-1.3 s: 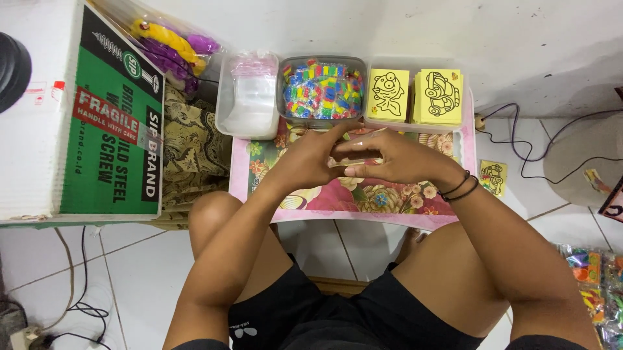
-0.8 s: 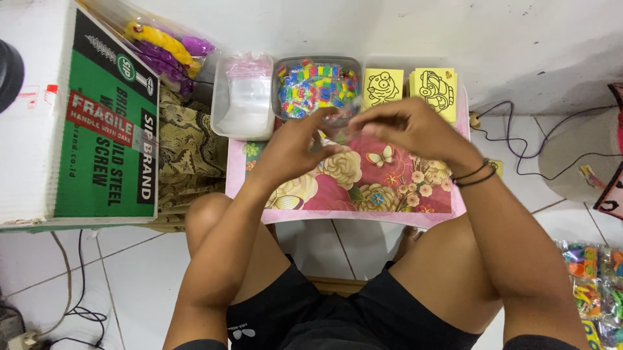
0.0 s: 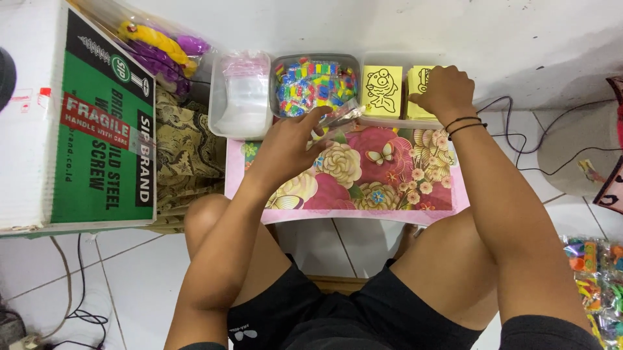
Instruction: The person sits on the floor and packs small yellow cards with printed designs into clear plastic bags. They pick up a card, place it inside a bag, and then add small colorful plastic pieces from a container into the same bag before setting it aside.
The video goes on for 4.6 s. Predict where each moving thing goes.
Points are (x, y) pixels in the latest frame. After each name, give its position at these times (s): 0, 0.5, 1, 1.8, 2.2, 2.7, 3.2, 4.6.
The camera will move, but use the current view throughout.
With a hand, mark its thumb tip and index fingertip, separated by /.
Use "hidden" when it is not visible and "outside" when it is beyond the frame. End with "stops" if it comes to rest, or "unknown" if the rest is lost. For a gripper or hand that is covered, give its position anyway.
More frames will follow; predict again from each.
small clear plastic bag: (338, 120) (336, 120) (333, 120) (335, 113) (334, 110) (330, 109) (326, 118) (327, 143)
yellow card with car drawing: (428, 93) (427, 93) (426, 92) (365, 55) (367, 61) (365, 73) (360, 89) (333, 131)
left hand: (324, 145)/(330, 111) (323, 145)/(329, 113) (322, 148)/(329, 114) (335, 141)/(332, 112) (326, 140)/(324, 105) (333, 140)/(335, 113) (333, 142)/(335, 115) (336, 149)/(334, 151)
right hand: (413, 99)/(437, 88) (419, 96)/(438, 90) (427, 91)/(431, 91) (434, 60)/(424, 53) (435, 58)/(430, 49) (421, 60)/(448, 29) (416, 63)/(440, 33) (379, 108)/(380, 92)

